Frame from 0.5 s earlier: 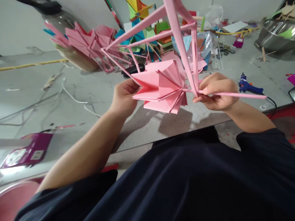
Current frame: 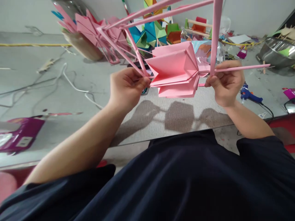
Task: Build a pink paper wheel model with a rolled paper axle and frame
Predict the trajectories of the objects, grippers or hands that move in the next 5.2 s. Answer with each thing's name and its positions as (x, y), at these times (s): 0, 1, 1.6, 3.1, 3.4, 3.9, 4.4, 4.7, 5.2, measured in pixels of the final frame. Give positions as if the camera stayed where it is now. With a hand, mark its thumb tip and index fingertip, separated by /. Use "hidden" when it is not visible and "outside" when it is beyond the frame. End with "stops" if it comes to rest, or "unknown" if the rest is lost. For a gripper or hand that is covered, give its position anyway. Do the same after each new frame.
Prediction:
pink paper wheel model with axle and frame: (174, 66) (180, 69) (180, 69) (179, 67) (179, 68) stops
left hand: (153, 81)/(148, 76) (156, 84)/(152, 83) (156, 84)/(152, 83) (155, 83)/(152, 83) (156, 84)/(152, 83) (159, 85)/(153, 84) (162, 84)/(153, 84) stops
right hand: (210, 77)/(213, 68) (206, 57)/(207, 72) (204, 60)/(205, 73) (200, 63)/(204, 72) (205, 64)/(204, 73) (205, 64)/(205, 73) (207, 66)/(204, 72) (206, 72)/(210, 60) (208, 70)/(206, 61)

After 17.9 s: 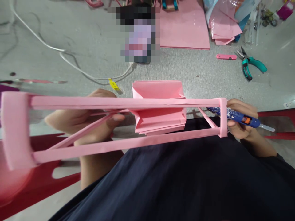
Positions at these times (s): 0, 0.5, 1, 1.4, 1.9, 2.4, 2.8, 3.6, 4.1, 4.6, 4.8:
pink paper wheel model with axle and frame: (158, 108) (149, 108) (144, 105) (140, 102) (143, 97) (148, 35) (183, 62) (171, 76) (173, 77) (172, 74) (173, 73)
blue hot glue gun: (240, 117) (240, 119) (250, 108) (275, 75) outside stops
right hand: (221, 128)/(225, 119) (222, 129)/(222, 118) (230, 117)/(229, 108) (263, 81)/(266, 78) (257, 75)/(261, 61) (225, 80)/(242, 31) (227, 93)/(244, 91) (208, 110)/(212, 103) (213, 102)/(222, 96) (213, 101)/(222, 100) (214, 98)/(223, 99)

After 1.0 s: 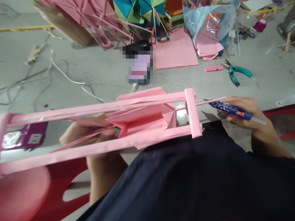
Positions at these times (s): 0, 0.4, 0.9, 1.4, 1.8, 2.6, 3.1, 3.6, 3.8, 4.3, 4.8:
pink paper wheel model with axle and frame: (145, 119) (142, 117) (143, 112) (144, 65) (169, 83) (165, 92) (166, 92) (166, 90) (166, 90) (170, 91) (169, 91)
blue hot glue gun: (232, 110) (262, 77) (275, 78) stops
right hand: (223, 120)/(222, 112) (254, 83)/(257, 79) (245, 79)/(245, 66) (210, 89)/(215, 51) (211, 101)/(224, 97) (202, 116)/(204, 110) (203, 109)/(208, 104) (202, 109)/(208, 107) (203, 106)/(209, 106) (202, 106)/(203, 103) (205, 108)/(213, 105)

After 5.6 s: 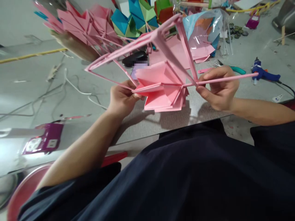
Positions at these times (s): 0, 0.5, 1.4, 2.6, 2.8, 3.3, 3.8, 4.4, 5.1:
pink paper wheel model with axle and frame: (161, 84) (170, 73) (170, 76) (164, 91) (164, 96) (165, 98) stops
left hand: (146, 93)/(141, 93) (147, 98)/(148, 91) unknown
right hand: (197, 91)/(203, 80) (201, 68)/(205, 62) (199, 73)/(203, 67) (196, 98)/(195, 87) (191, 103)/(193, 93) (193, 102)/(194, 97) (192, 106)/(196, 98) (194, 106)/(197, 100) (194, 105)/(193, 100)

